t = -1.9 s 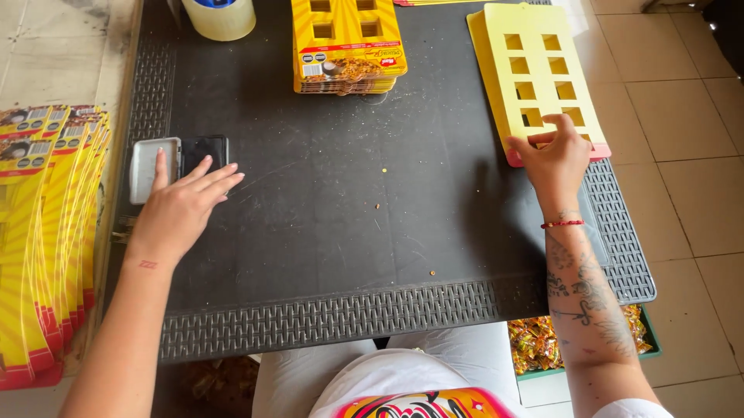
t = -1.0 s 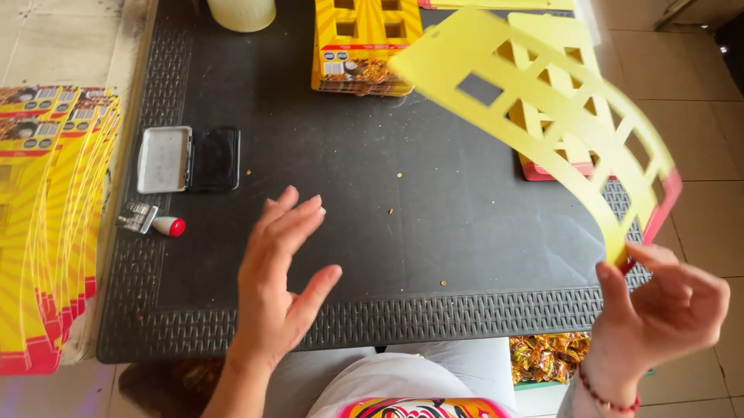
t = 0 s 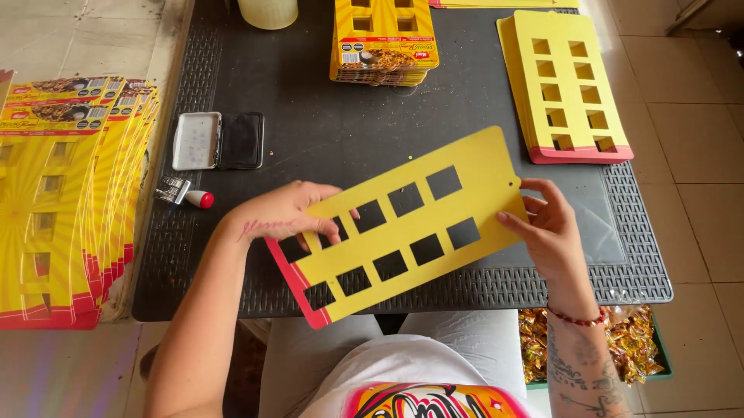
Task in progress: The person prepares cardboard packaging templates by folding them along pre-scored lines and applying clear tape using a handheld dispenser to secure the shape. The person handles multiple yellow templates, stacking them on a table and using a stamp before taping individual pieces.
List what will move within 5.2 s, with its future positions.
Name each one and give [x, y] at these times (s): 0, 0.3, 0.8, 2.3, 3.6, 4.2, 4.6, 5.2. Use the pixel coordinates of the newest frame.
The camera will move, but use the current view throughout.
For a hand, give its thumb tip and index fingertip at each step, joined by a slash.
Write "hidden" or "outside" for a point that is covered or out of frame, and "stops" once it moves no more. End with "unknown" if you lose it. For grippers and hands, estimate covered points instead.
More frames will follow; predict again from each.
yellow cardboard template with square windows: [393, 228] [440, 121] [385, 182] [368, 175] stops
red and blue tape dispenser: [269, 12] [269, 12] [269, 12] [377, 118] [431, 141] [456, 143] [471, 113] [487, 120]
left hand: [344, 234]/[356, 214] [390, 230]/[387, 216] [266, 94]/[263, 100] [306, 81]/[327, 70] [407, 176]/[409, 134] [367, 126]/[386, 86] [399, 150]/[395, 114] [395, 149]/[398, 132]
right hand: [501, 213]/[521, 178] [477, 202]/[481, 164] [424, 162]/[416, 136] [445, 191]/[481, 136] [487, 158]/[484, 145] [453, 230]/[440, 219] [483, 201]/[468, 200] [485, 216]/[470, 208]

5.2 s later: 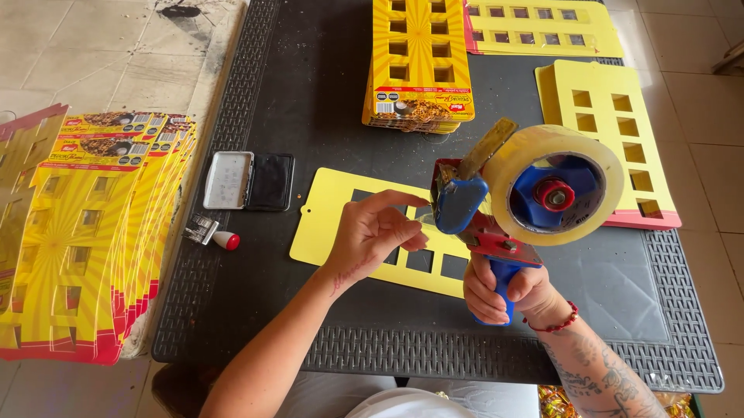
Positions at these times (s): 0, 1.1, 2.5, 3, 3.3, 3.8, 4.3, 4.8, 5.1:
red and blue tape dispenser: [523, 200] [489, 250] [616, 236] [587, 215] [547, 197] [529, 186] [513, 180] [509, 182] [507, 183]
left hand: [423, 227]/[427, 208] [401, 208]/[392, 189] [331, 159]/[305, 153] [338, 177]/[313, 167] [336, 178]/[314, 169] [343, 182]/[334, 162] [345, 183]/[335, 161] [347, 184]/[342, 158] [335, 185]/[345, 155]
right hand: [515, 301]/[499, 288] [459, 294]/[463, 284] [559, 297]/[551, 280] [575, 275]/[575, 263] [566, 259]/[564, 245] [556, 246]/[564, 246] [553, 236]/[562, 233] [553, 237]/[567, 242] [552, 238]/[566, 244]

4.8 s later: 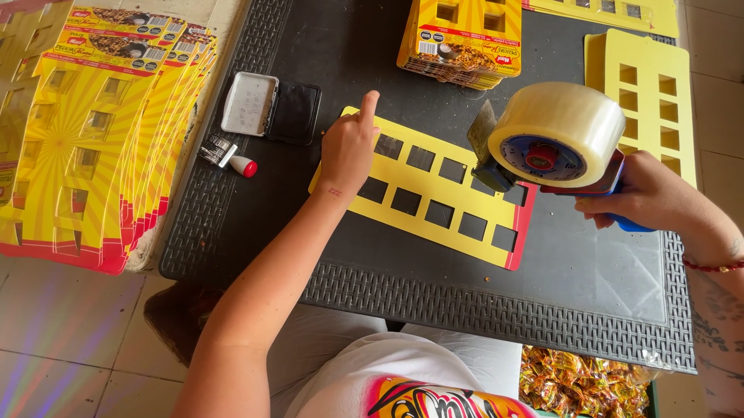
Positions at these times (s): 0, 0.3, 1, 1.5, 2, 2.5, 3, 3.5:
yellow cardboard template with square windows: [423, 186] [424, 186] [425, 185] [425, 184] [426, 184] [426, 182] [439, 185] [437, 183]
red and blue tape dispenser: [546, 149] [544, 149] [556, 141] [546, 132] [538, 140] [528, 143] [533, 151] [591, 160]
left hand: [375, 129]/[376, 98] [362, 128]/[380, 96] [377, 124]/[370, 90] [374, 123]/[375, 85] [365, 119]/[385, 84] [378, 129]/[364, 85] [424, 170]/[419, 131] [424, 185]/[416, 129]
right hand: [581, 210]/[594, 216] [580, 210]/[593, 218] [590, 202]/[603, 208] [590, 195]/[607, 206] [581, 199]/[596, 210] [572, 202]/[587, 213] [583, 206]/[596, 216] [633, 223]/[605, 210]

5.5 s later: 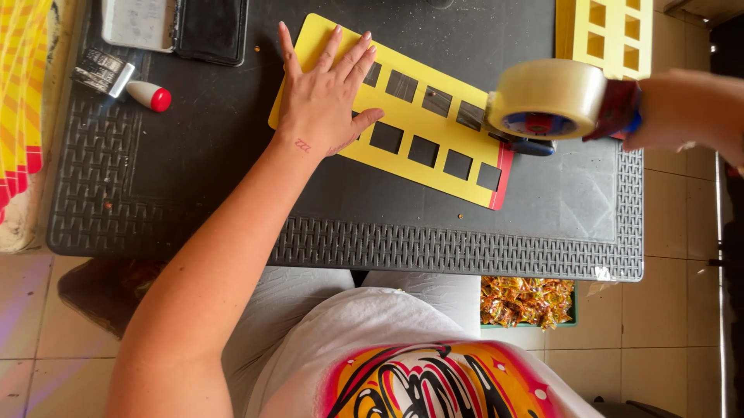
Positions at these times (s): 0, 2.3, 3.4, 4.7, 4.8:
yellow cardboard template with square windows: [393, 113] [413, 116] [409, 109] [401, 88] [419, 72]
red and blue tape dispenser: [552, 107] [630, 156] [614, 54] [547, 58] [583, 51]
left hand: [391, 111]/[377, 44] [391, 116]/[386, 45] [437, 124]/[424, 61] [283, 166]/[287, 189] [277, 107]/[286, 150]
right hand: [680, 159]/[692, 134] [686, 177]/[680, 154] [522, 104]/[528, 104] [528, 119]/[557, 105] [555, 95]/[585, 69]

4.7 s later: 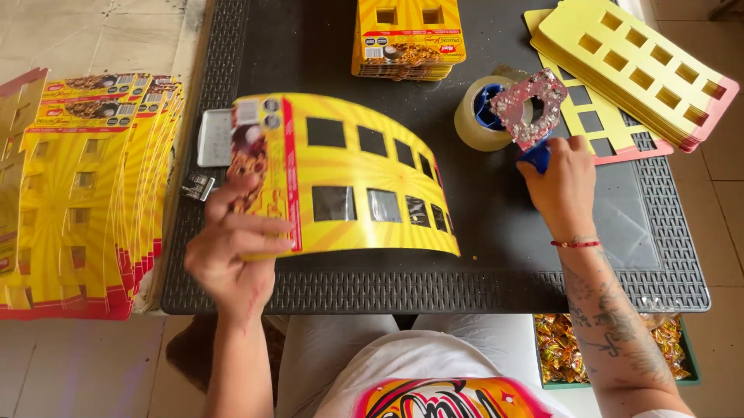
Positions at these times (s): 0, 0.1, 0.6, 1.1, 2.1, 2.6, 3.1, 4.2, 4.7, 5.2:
yellow cardboard template with square windows: [355, 172] [365, 159] [432, 150] [425, 155] [305, 131] [91, 234] [42, 289] [393, 199] [399, 207] [419, 214]
red and blue tape dispenser: [514, 114] [513, 113] [508, 115] [508, 115] [508, 115] [508, 115] [508, 115] [508, 115] [510, 112] [644, 100]
left hand: [276, 235]/[284, 250] [268, 199]/[283, 224] [367, 159]/[404, 149] [402, 175]/[409, 220] [269, 176]/[304, 161] [45, 347]/[54, 334] outside [303, 157]/[290, 131] [320, 203]/[292, 179] [346, 208]/[319, 188]
right hand: [522, 163]/[548, 147] [520, 144]/[541, 119] [459, 158]/[475, 131] [418, 184]/[418, 180] [648, 200]/[647, 202] [383, 232]/[395, 179] [342, 161]/[360, 114] [475, 316]/[450, 266] [521, 172]/[544, 160] [588, 198]/[576, 197]

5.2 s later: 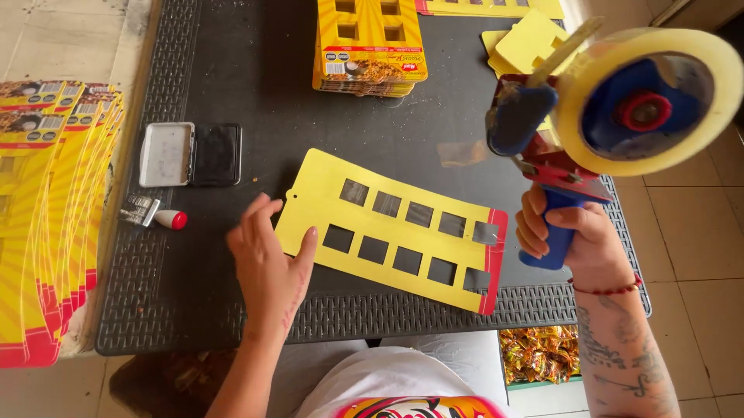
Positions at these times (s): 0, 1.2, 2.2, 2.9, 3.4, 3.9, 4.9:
yellow cardboard template with square windows: [393, 232] [393, 232] [383, 229] [379, 222] [379, 226] [386, 230] [397, 235]
red and blue tape dispenser: [604, 128] [532, 256] [492, 257] [464, 256] [461, 255] [505, 274] [520, 300]
left hand: [311, 227]/[281, 206] [305, 188]/[300, 203] [330, 210]/[318, 216] [306, 214]/[320, 215] [327, 211]/[316, 193] [325, 210]/[315, 191] [315, 204]/[318, 222]
right hand: [551, 217]/[540, 214] [524, 317]/[507, 251] [530, 313]/[521, 298] [512, 309]/[538, 318] [530, 307]/[562, 324] [574, 335]/[615, 354] [599, 352]/[642, 373]

